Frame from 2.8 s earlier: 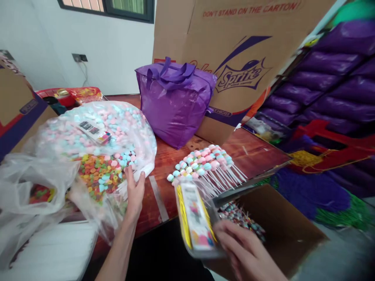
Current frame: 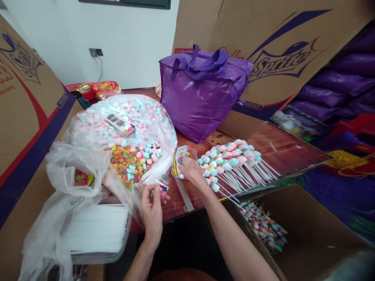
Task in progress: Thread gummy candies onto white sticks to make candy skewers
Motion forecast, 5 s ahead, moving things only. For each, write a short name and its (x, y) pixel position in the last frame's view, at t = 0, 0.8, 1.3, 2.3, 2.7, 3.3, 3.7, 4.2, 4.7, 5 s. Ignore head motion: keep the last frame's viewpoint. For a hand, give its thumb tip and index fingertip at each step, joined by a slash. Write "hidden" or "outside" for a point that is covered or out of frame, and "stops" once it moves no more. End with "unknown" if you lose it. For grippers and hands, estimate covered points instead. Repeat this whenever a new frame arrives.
stack of printed clear wrappers: (183, 157) (182, 158) (180, 156) (151, 169) (148, 166) (158, 162) (158, 171) stops
printed clear candy wrapper: (157, 183) (160, 191) (164, 185) (159, 209) (148, 193) (157, 170) (143, 178) (190, 180) (207, 205) (213, 204)
left hand: (157, 188)/(157, 189) (161, 190)/(162, 192) (166, 185)/(168, 188) (156, 212)/(160, 215) (144, 196)/(147, 196) (154, 168)/(155, 170) (142, 177)/(144, 178) (182, 198)/(178, 188) (208, 199)/(207, 198) (223, 206)/(219, 207)
right hand: (182, 165)/(183, 162) (178, 170)/(188, 160) (180, 168)/(184, 165) (160, 179)/(162, 162) (155, 181)/(154, 168) (163, 176)/(160, 170) (169, 181)/(165, 178) (190, 192)/(184, 189) (215, 217)/(213, 216) (228, 213)/(224, 220)

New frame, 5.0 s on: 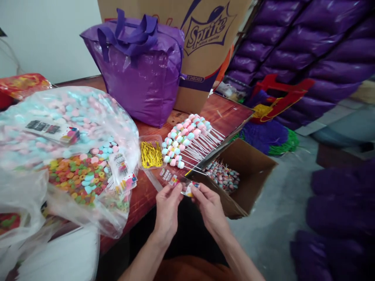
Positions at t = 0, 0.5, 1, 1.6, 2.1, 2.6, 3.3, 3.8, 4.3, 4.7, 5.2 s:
printed clear candy wrapper: (177, 183) (179, 189) (180, 186) (157, 175) (160, 173) (153, 177) (155, 175) (155, 175) (152, 176) (156, 174) (156, 175)
pastel candy skewer: (180, 165) (180, 165) (180, 165) (183, 167) (198, 177) (192, 186) (194, 184) (190, 187) (188, 188) (189, 184) (192, 184)
left hand: (183, 184)/(182, 184) (178, 184)/(176, 186) (173, 181)/(171, 183) (151, 172)/(151, 175) (155, 170)/(154, 173) (153, 170)/(153, 172) (151, 169)/(150, 172) (151, 170)/(152, 170) (148, 170)/(148, 172) (155, 170)/(154, 171) (154, 169)/(153, 172)
right hand: (189, 187)/(189, 193) (191, 187)/(193, 196) (196, 177)/(199, 192) (198, 171)/(192, 172) (215, 184)/(210, 185) (208, 188)/(203, 193) (208, 192)/(203, 195) (207, 195)/(203, 196) (206, 198)/(201, 197) (205, 196)/(202, 195) (205, 194)/(201, 194)

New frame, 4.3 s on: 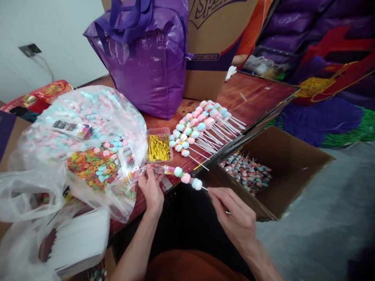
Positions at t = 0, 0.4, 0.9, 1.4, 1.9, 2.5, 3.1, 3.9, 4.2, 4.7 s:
printed clear candy wrapper: (155, 169) (159, 167) (159, 168) (158, 169) (158, 168) (160, 166) (162, 164) (169, 157) (167, 158) (161, 166)
pastel candy skewer: (193, 182) (195, 178) (199, 178) (195, 182) (191, 183) (191, 180) (187, 181) (181, 182) (185, 181) (177, 186)
left hand: (150, 163)/(152, 165) (156, 163)/(157, 164) (157, 162)/(157, 165) (157, 162)/(158, 165) (155, 161)/(157, 162) (160, 160)/(163, 163) (171, 164)/(169, 164) (176, 166)/(179, 168) (168, 163)/(174, 162) (162, 156)/(169, 166)
right hand: (212, 194)/(206, 193) (212, 191)/(208, 191) (212, 189)/(208, 190) (211, 192)/(206, 194) (209, 193)/(204, 194) (208, 190)/(204, 190) (204, 191)/(198, 192) (188, 196)/(187, 202) (192, 193)/(192, 200) (193, 198)/(188, 199)

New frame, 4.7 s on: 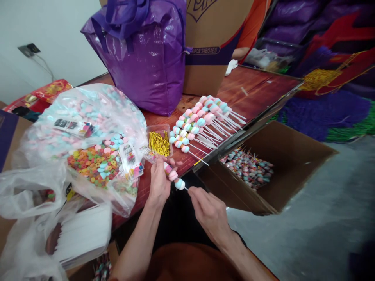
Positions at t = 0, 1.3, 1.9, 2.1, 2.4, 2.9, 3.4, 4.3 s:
printed clear candy wrapper: (161, 162) (165, 161) (166, 164) (164, 164) (165, 165) (167, 165) (167, 166) (165, 153)
pastel candy skewer: (177, 180) (176, 175) (175, 175) (175, 175) (176, 173) (175, 171) (175, 170) (167, 159)
left hand: (162, 152)/(169, 161) (179, 160)/(181, 167) (168, 154)/(171, 159) (165, 154)/(170, 160) (167, 154)/(172, 162) (172, 157)/(176, 163) (173, 158)/(177, 164) (177, 164)/(181, 166)
right hand: (193, 192)/(188, 194) (189, 187)/(183, 189) (188, 186)/(182, 187) (190, 185)/(183, 185) (191, 182)/(184, 181) (178, 179)/(183, 175) (182, 174)/(183, 180) (177, 179)/(174, 188)

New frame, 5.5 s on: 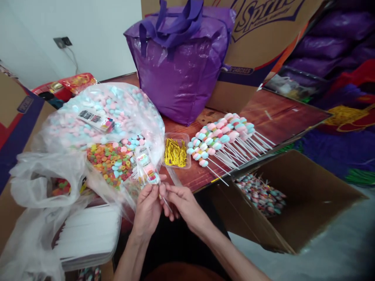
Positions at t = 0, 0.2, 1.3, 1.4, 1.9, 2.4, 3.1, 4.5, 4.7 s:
printed clear candy wrapper: (148, 169) (146, 163) (162, 160) (165, 160) (179, 165) (186, 167) (190, 172) (204, 183) (225, 186)
pastel candy skewer: (151, 174) (148, 169) (161, 165) (164, 166) (178, 170) (184, 172) (188, 175) (208, 190) (228, 192)
gold twist tie: hidden hidden (164, 177) (167, 178) (175, 184) (182, 185) (189, 191) (223, 208) (232, 216)
left hand: (160, 185)/(163, 180) (156, 181)/(159, 180) (164, 178)/(159, 179) (167, 179)/(162, 180) (175, 182)/(169, 187) (185, 182)/(179, 190) (191, 184)/(187, 187) (225, 206)/(225, 207) (209, 195)/(207, 193)
right hand: (164, 190)/(165, 205) (177, 165)/(174, 170) (167, 176)/(170, 177) (169, 178)/(171, 181) (177, 185)/(180, 189) (185, 185)/(188, 191) (193, 187)/(194, 195) (225, 213)/(217, 212) (237, 218)/(231, 226)

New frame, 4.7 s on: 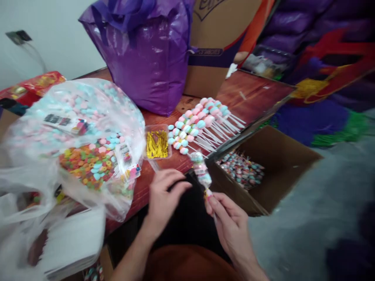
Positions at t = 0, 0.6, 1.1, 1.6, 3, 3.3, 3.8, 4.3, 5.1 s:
printed clear candy wrapper: hidden (128, 160) (167, 180) (164, 177) (153, 160) (153, 162) (151, 163) (151, 159) (157, 164)
pastel candy skewer: (184, 151) (184, 151) (184, 151) (184, 151) (193, 166) (192, 171) (182, 174) (179, 175) (174, 177)
left hand: (184, 181)/(183, 179) (133, 160)/(134, 161) (159, 175)/(165, 177) (164, 171)/(163, 176) (144, 155)/(146, 157) (148, 156)/(149, 159) (149, 157)/(150, 159) (154, 159)/(153, 162) (160, 161)/(161, 160)
right hand: (211, 196)/(207, 204) (224, 177)/(222, 175) (170, 173)/(169, 177) (181, 172)/(184, 185) (206, 172)/(202, 174) (207, 176)/(201, 178) (195, 179)/(191, 183) (192, 180)/(187, 183) (181, 183)/(180, 190)

